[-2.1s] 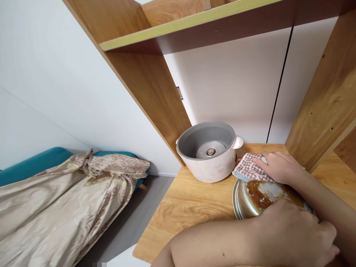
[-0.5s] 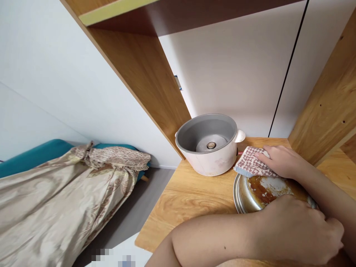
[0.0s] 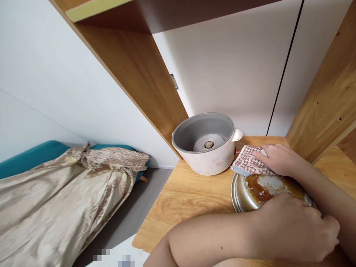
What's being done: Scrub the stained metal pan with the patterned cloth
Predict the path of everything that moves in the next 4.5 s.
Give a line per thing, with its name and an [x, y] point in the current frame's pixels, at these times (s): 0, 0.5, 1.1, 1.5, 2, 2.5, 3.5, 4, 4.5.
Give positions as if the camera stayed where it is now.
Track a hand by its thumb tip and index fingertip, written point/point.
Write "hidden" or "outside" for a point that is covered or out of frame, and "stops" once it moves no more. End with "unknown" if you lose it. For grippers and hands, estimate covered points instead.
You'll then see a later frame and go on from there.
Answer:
left hand: [336, 239]/[317, 231] [331, 231]/[316, 233] [330, 232]/[317, 232] [334, 236]/[319, 231] [332, 234]/[319, 232] [326, 227]/[317, 233] [343, 241]/[320, 225] [344, 239]/[322, 228] [346, 239]/[321, 227]

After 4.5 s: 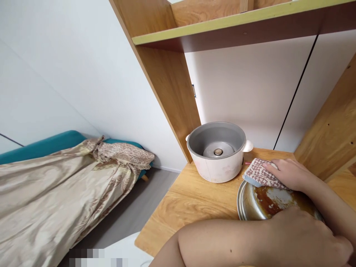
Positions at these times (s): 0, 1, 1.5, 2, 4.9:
left hand: outside/[332, 252] outside/[335, 254] outside/[335, 256] outside/[335, 257] [345, 260]/[331, 259]
right hand: [264, 162]/[272, 172] [266, 162]/[271, 170] [268, 159]/[276, 166] [267, 159]/[277, 169] [266, 161]/[276, 169]

